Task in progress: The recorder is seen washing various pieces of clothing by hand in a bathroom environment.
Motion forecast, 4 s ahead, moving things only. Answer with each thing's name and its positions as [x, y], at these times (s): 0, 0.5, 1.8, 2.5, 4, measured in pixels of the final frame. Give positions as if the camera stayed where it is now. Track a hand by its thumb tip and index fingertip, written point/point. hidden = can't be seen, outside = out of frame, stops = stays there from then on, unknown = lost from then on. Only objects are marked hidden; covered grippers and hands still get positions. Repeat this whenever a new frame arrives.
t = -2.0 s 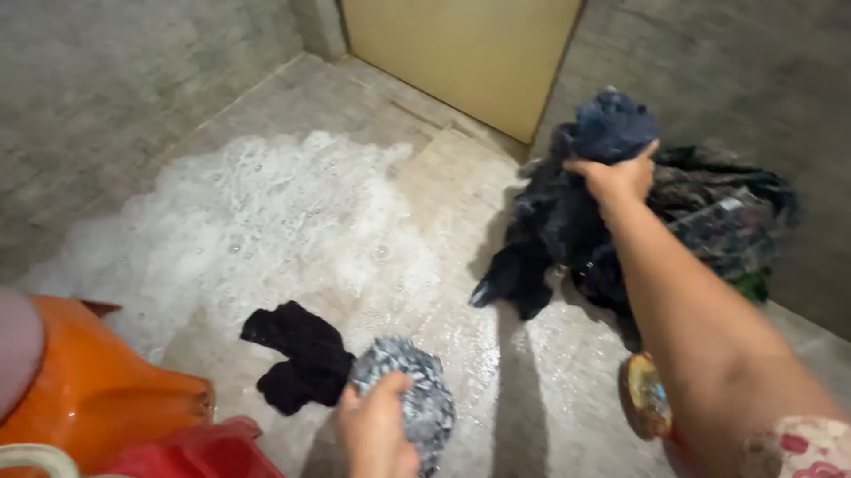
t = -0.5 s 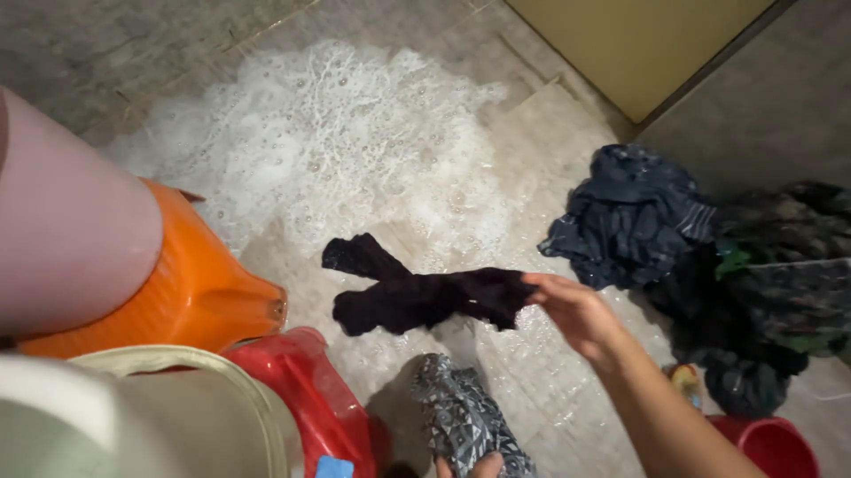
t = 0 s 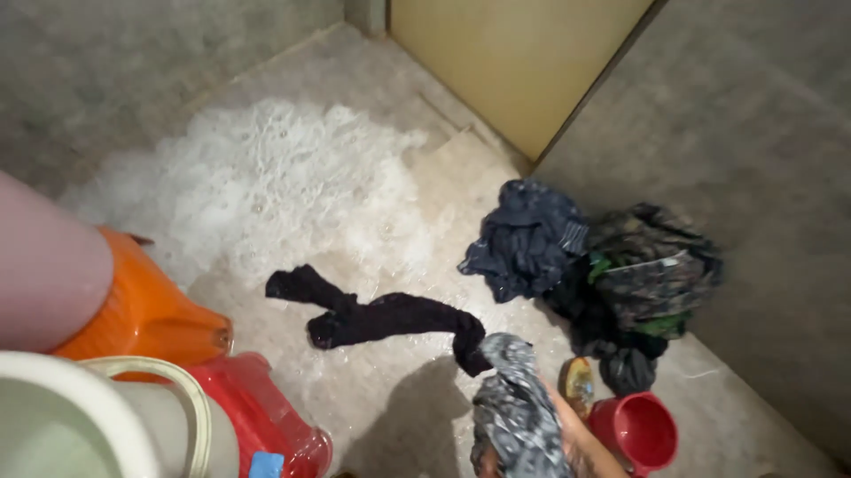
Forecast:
black-and-white patterned garment: [516, 412] [638, 461] outside outside outside
right hand: [528, 371]/[503, 392] [706, 424]/[672, 421] outside unknown

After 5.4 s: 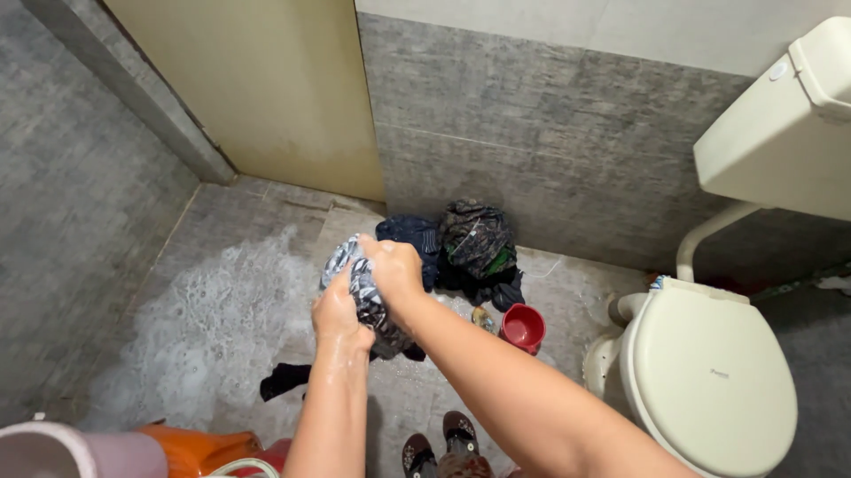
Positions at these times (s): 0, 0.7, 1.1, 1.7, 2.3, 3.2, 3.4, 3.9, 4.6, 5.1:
black-and-white patterned garment: [362, 289] [377, 300] [350, 279] [359, 251] [349, 254] [360, 254] [375, 280] [376, 314] [337, 294] [335, 283]
left hand: [346, 262]/[356, 262] [373, 330]/[367, 322] [327, 262]/[364, 258] [345, 258]/[366, 249] [329, 260]/[363, 248] [349, 248]/[375, 244] [359, 285]/[369, 272] [315, 262]/[331, 246] [332, 283]/[351, 272] [330, 279]/[358, 268]
right hand: [362, 243]/[369, 264] [364, 236]/[363, 241] [347, 241]/[341, 254] [339, 252]/[365, 244] [327, 272]/[364, 237] [377, 191]/[365, 200] [382, 211]/[384, 226] [388, 298]/[372, 275] [312, 328]/[355, 322] [316, 292]/[339, 308]

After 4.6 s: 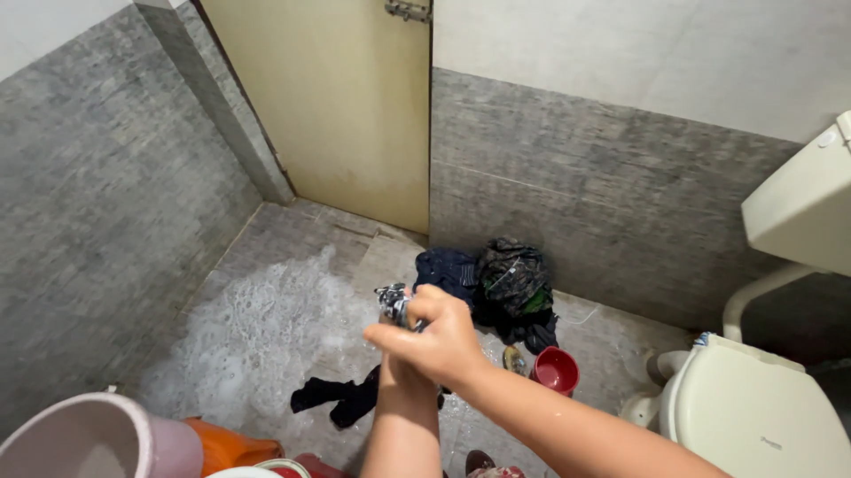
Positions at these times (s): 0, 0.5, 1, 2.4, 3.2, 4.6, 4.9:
black-and-white patterned garment: [398, 305] [395, 296] [428, 320] [457, 345] [443, 331] [428, 331] [429, 319]
left hand: [388, 297]/[408, 288] [386, 293]/[413, 285] [399, 287]/[424, 296] [456, 313]/[461, 315] [429, 296]/[440, 310] [362, 293]/[370, 282] [287, 299]/[289, 291]
right hand: [381, 330]/[418, 330] [384, 299]/[400, 317] [424, 296]/[424, 319] [444, 290]/[439, 307] [453, 290]/[450, 311] [506, 284]/[492, 290] [551, 227]/[532, 248]

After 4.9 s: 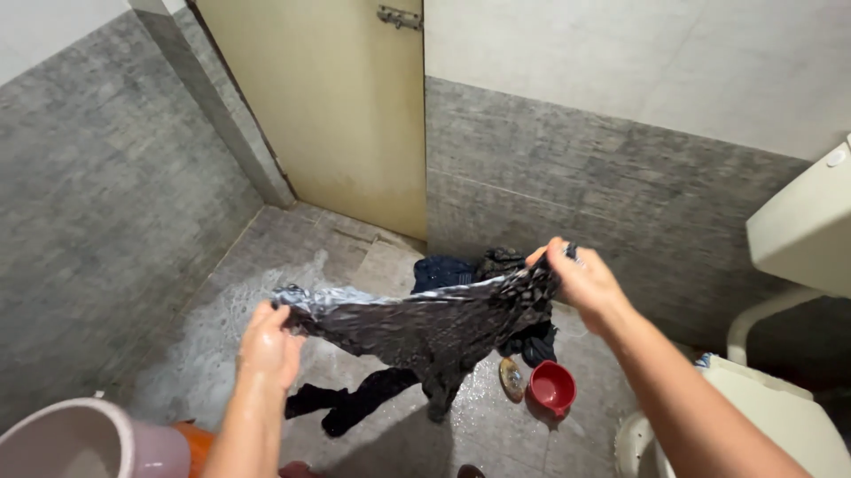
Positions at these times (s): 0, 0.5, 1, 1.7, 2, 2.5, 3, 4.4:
black-and-white patterned garment: [425, 332] [463, 307] [490, 311] [462, 298] [453, 299] [418, 286] [364, 236] [393, 344]
left hand: [286, 307]/[289, 299] [334, 280]/[333, 280] [482, 301]/[473, 294] [353, 237]/[353, 230] [338, 231]/[338, 220] [323, 239]/[336, 237] [288, 205]/[293, 208] [402, 395]/[410, 399]
right hand: [551, 242]/[532, 263] [568, 141]/[519, 169] [550, 167]/[518, 187] [603, 218]/[619, 231] [575, 269]/[606, 259] [485, 166]/[481, 184] [477, 101]/[467, 115] unknown

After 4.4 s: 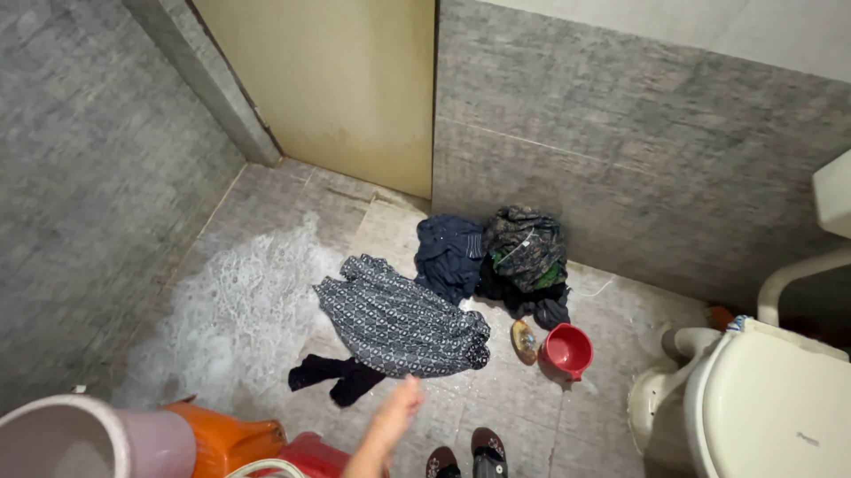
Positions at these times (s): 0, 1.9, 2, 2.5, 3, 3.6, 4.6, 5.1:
black-and-white patterned garment: [396, 325] [400, 324] [402, 321] [413, 345] [424, 334] stops
yellow-orange scrub brush: [524, 341] [524, 341] [524, 341] [524, 341] [530, 343] [479, 360] [507, 338] [486, 344]
left hand: [410, 382]/[417, 383] [378, 404]/[380, 415] [379, 401]/[383, 411] [401, 396]/[396, 400] [396, 380]/[387, 367] [380, 366]/[380, 363] [369, 353]/[349, 351] [426, 363]/[399, 340]

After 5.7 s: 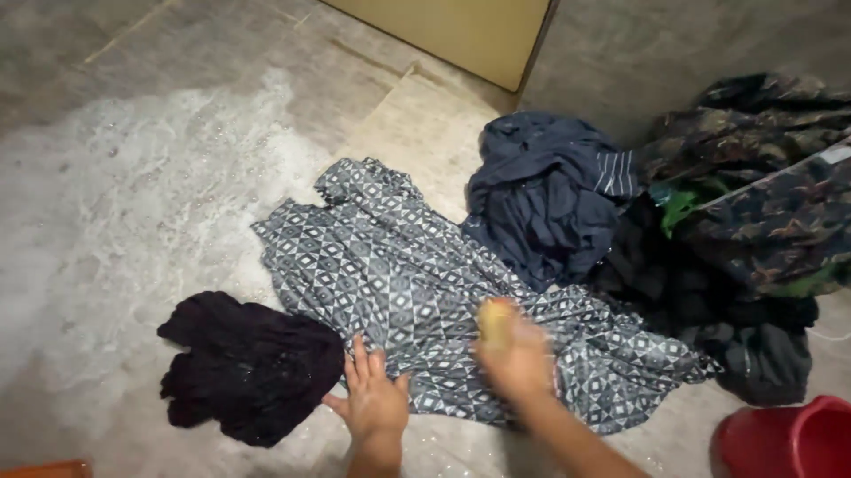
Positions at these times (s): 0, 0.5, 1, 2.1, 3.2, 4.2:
black-and-white patterned garment: [445, 319] [485, 330] [453, 342] [469, 357] [544, 347] [550, 362]
yellow-orange scrub brush: [496, 325] [686, 414] [449, 333] [665, 374] [499, 348] [671, 395]
left hand: [407, 383]/[376, 350] [493, 363]/[486, 288] [422, 408]/[407, 392] [415, 368]/[406, 323] [422, 369]/[414, 348] [453, 336]/[444, 273]
right hand: [476, 345]/[504, 327] [644, 417]/[713, 410] [435, 354]/[476, 302] [634, 386]/[684, 353] [478, 374]/[513, 328] [634, 399]/[701, 385]

